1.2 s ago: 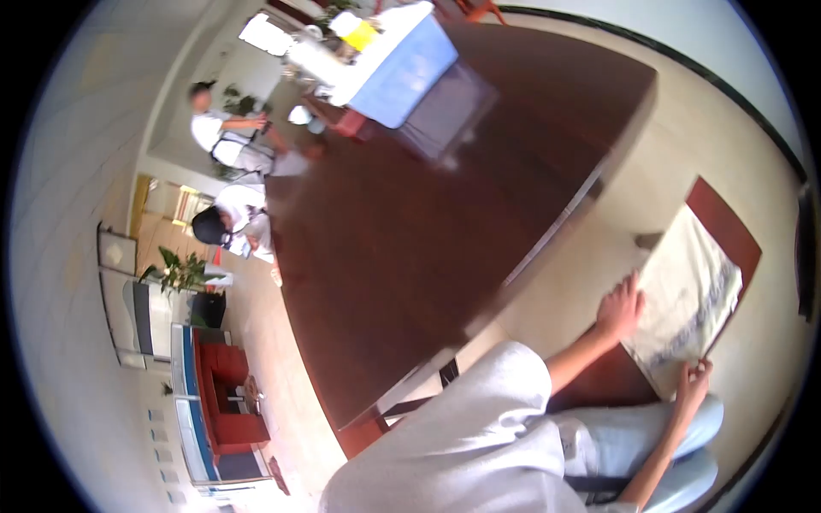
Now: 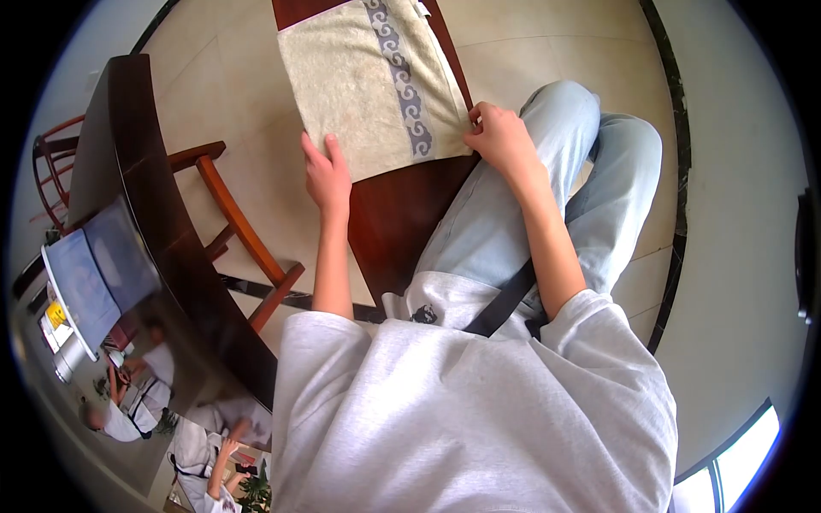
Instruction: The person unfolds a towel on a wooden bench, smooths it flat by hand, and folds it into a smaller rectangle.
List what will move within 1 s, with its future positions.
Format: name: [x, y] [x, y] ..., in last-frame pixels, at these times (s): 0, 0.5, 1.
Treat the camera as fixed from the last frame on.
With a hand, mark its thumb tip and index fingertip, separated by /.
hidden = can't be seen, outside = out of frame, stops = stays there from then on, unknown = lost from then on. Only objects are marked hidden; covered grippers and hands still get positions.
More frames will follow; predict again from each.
left hand: [331, 137]/[305, 134] [328, 73]/[294, 57] unknown
right hand: [472, 133]/[474, 118] [438, 28]/[444, 27] outside

